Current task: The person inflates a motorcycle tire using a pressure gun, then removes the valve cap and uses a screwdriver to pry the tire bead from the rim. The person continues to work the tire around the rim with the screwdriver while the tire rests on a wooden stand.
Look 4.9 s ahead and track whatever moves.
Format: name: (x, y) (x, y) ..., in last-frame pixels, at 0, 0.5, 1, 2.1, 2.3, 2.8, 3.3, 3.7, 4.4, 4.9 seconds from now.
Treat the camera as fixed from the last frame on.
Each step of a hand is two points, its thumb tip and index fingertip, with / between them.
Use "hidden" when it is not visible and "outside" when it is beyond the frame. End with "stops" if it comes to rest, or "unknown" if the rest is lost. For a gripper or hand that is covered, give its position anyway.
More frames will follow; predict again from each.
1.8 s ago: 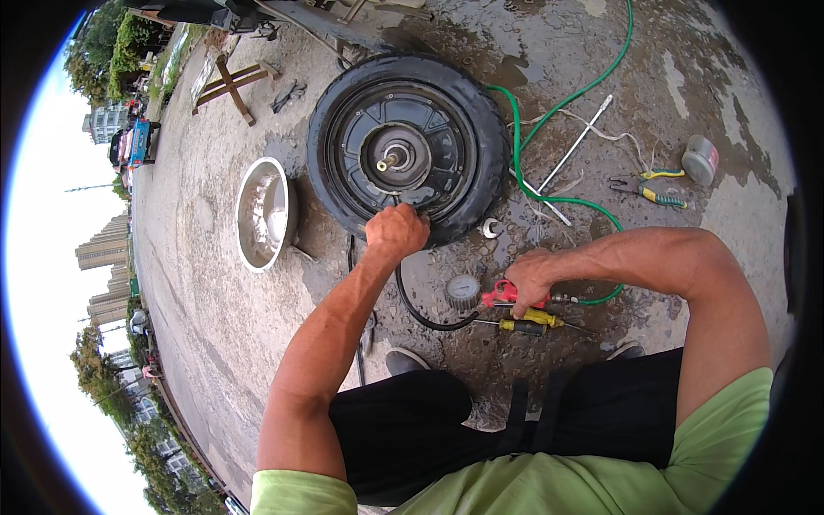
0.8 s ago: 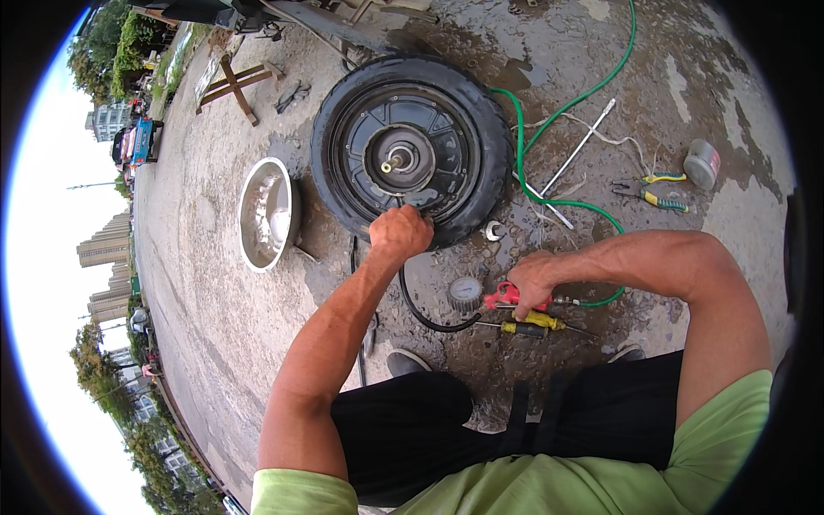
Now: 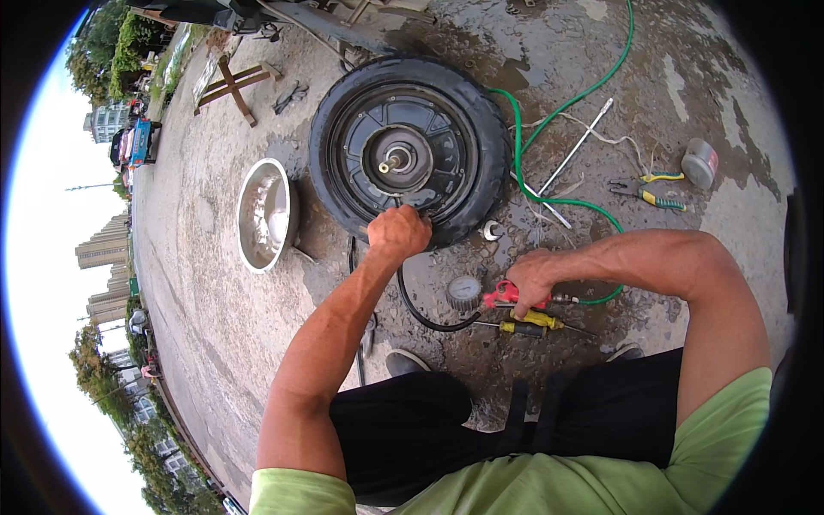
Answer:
red tire pressure gun with gauge: (502, 295) (502, 294) (500, 297) (485, 313) (486, 315) (487, 314) (486, 312) (488, 309) (487, 291) (487, 287)
left hand: (426, 219)/(409, 225) (426, 219)/(409, 225) (424, 217)/(405, 223) (417, 231)/(397, 233) (419, 230)/(400, 235) (420, 225)/(401, 236) (418, 223)/(401, 234) (422, 228)/(403, 235) (408, 225)/(407, 228) (423, 226)/(403, 230)
right hand: (521, 319)/(530, 290) (521, 318)/(529, 290) (520, 319)/(526, 292) (508, 335)/(512, 309) (509, 336)/(511, 311) (509, 334)/(512, 309) (509, 333)/(511, 307) (511, 329)/(515, 304) (507, 311)/(505, 278) (510, 302)/(506, 272)

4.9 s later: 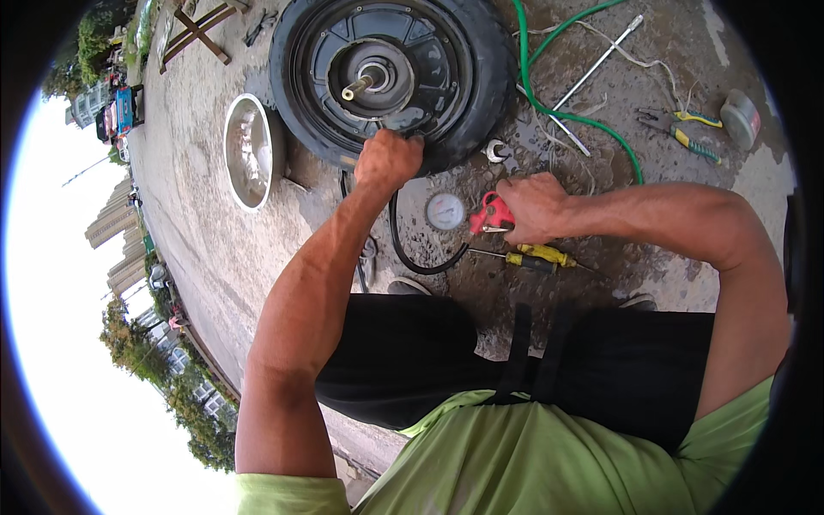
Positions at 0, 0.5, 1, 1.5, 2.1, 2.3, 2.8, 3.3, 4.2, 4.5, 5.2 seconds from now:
left hand: (417, 145)/(397, 150) (418, 143)/(399, 151) (418, 143)/(399, 150) (419, 140)/(401, 149) (409, 136)/(401, 151) (405, 136)/(400, 149) (406, 135)/(401, 148) (410, 134)/(401, 150) (430, 127)/(409, 135) (423, 136)/(412, 141) (424, 139)/(405, 151)

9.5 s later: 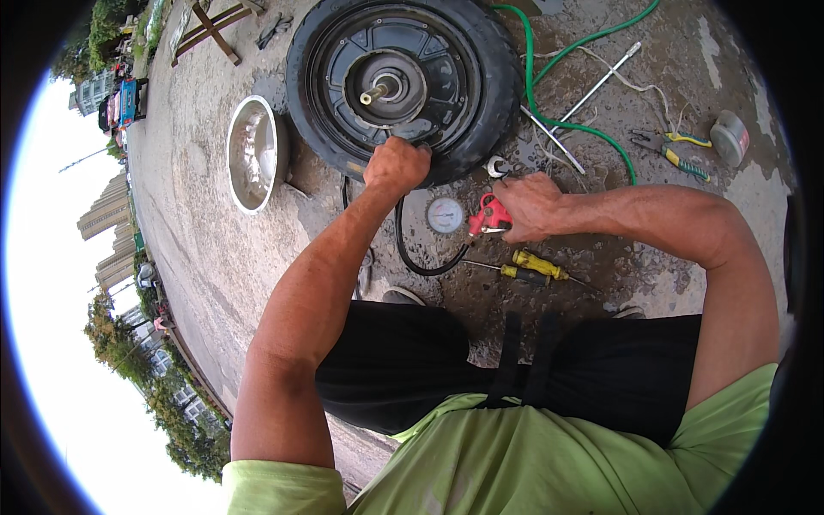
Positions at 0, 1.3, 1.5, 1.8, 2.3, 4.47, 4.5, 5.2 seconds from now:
red tire pressure gun with gauge: (488, 215) (489, 215) (489, 216) (488, 215) (492, 214) (541, 203) (541, 203) (643, 99)
green air hose: (534, 113) (534, 113) (534, 113) (534, 113) (534, 113) (534, 113) (534, 113) (573, 51)
left hand: (424, 150)/(406, 159) (425, 150)/(408, 161) (420, 145)/(405, 170) (422, 144)/(406, 169) (427, 149)/(411, 163) (390, 140)/(383, 144) (383, 139)/(377, 142) (302, 114)/(308, 129)
right hand: (514, 231)/(509, 197) (513, 234)/(509, 197) (512, 232)/(509, 197) (514, 229)/(509, 195) (516, 230)/(511, 194) (549, 240)/(564, 197) (548, 239)/(564, 197) (641, 121)/(646, 124)

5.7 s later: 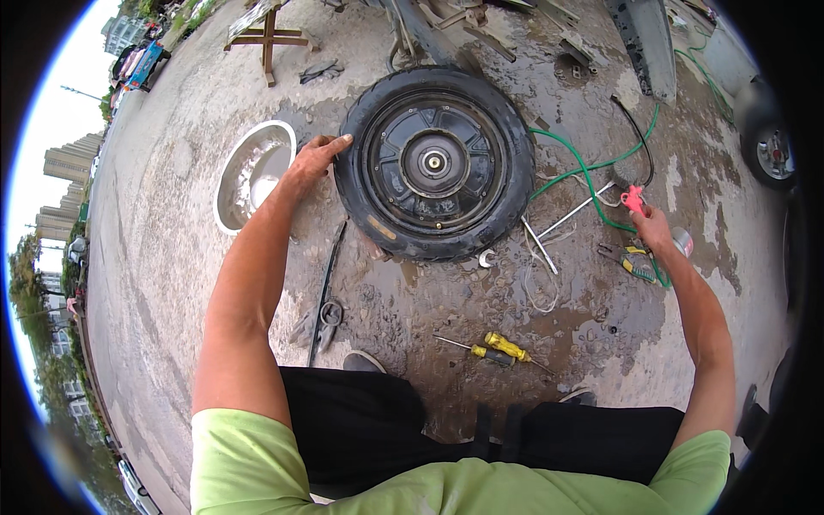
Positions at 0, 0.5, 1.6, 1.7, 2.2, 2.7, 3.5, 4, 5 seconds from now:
black motorcycle wheel with tire: (434, 164) (433, 164) (495, 195) (506, 204) (569, 254) (579, 261) (572, 261) (506, 224) (469, 194)
red tire pressure gun with gauge: (633, 200) (629, 209) (632, 220) stops
green air hose: (583, 167) (580, 170) (660, 130) (660, 130) (660, 130) (660, 130) (467, 110) (450, 105) (450, 105)
left hand: (347, 137)/(336, 145) (360, 131)/(340, 131) (463, 245)/(415, 146) (480, 279)/(442, 163) (499, 393)/(550, 325) (500, 412)/(544, 360) (452, 141)/(446, 141) (428, 121)/(426, 111) (424, 184)/(391, 89)
right hand: (631, 211)/(634, 217) (638, 212)/(644, 209) (555, 79)/(545, 64) (562, 91)/(543, 77) (664, 127)/(626, 140) (683, 143)/(656, 157) (652, 122)/(633, 144) (573, 57)/(553, 82) (555, 98)/(527, 113)

